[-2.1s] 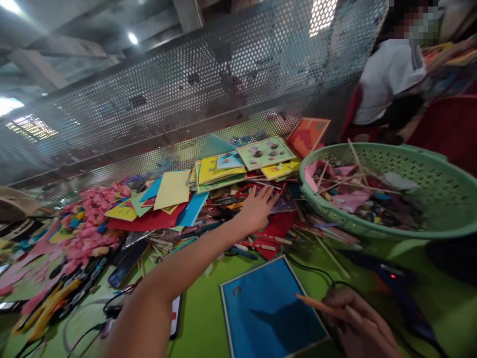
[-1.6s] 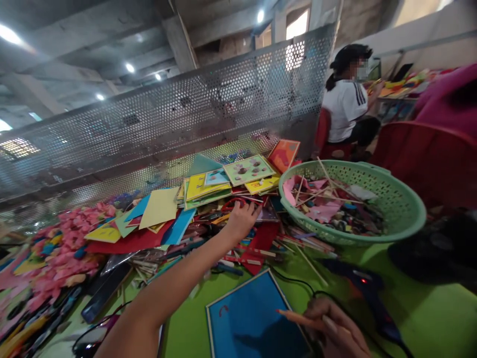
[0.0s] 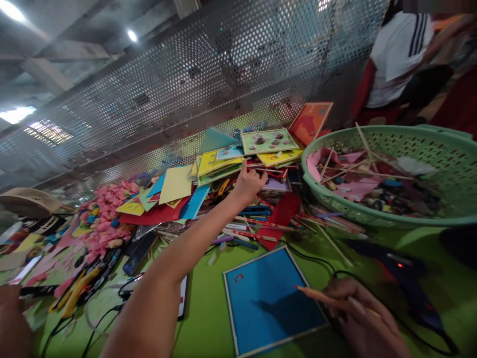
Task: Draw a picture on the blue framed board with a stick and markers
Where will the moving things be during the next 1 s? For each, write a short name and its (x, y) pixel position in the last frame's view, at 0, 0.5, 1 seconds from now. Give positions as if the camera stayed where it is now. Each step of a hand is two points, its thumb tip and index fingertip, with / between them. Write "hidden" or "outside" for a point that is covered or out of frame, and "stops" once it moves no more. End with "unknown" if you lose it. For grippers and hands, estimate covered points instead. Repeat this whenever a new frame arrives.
large yellow framed card: (218, 162) (212, 152) (218, 164)
small yellow framed card: (279, 157) (282, 148) (281, 159)
left hand: (257, 179)/(265, 173) (243, 155)/(252, 151) (257, 188)/(266, 170)

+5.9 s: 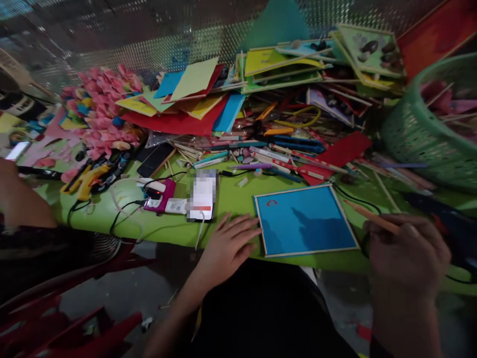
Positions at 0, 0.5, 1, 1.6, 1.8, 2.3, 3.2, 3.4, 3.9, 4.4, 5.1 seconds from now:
orange marker pen: (376, 220) (310, 228) (294, 226) (296, 227) (297, 227) (301, 226) (307, 224) stops
left hand: (255, 242)/(263, 231) (264, 261)/(269, 238) (265, 262)/(268, 242) (264, 260)/(267, 241) (264, 259)/(267, 241) stops
right hand: (395, 225)/(392, 225) (304, 225)/(307, 224) (288, 225)/(290, 224) (291, 226)/(291, 224) (292, 227)/(292, 225) (295, 225)/(296, 224) (303, 222)/(303, 223) stops

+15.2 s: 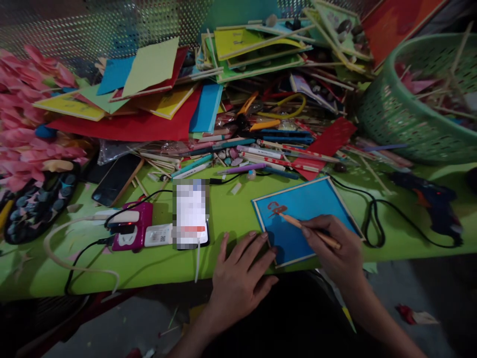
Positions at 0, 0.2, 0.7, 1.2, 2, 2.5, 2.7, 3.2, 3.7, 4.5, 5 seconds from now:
right hand: (304, 228)/(304, 229) (304, 226)/(304, 226) (303, 226)/(303, 226) (304, 225)/(303, 225) (298, 227)/(297, 226) (295, 231)/(294, 230) (297, 228)/(297, 227) (295, 228)/(295, 227) (301, 225)/(300, 223) (309, 221)/(309, 222) (312, 224)/(312, 225)

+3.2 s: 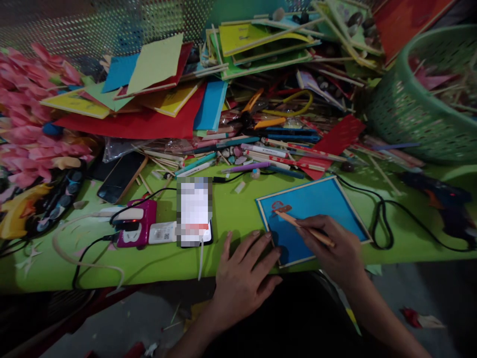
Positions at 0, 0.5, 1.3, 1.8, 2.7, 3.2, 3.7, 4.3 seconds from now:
orange marker pen: (306, 228) (310, 226) (319, 225) (323, 228) (317, 234) (310, 237) (305, 236) (300, 231)
right hand: (300, 228)/(299, 227) (306, 225)/(305, 223) (315, 221)/(314, 222) (318, 224)/(317, 225) (310, 231)/(310, 233) (304, 234)/(304, 236) (299, 234)/(298, 233) (294, 231)/(293, 230)

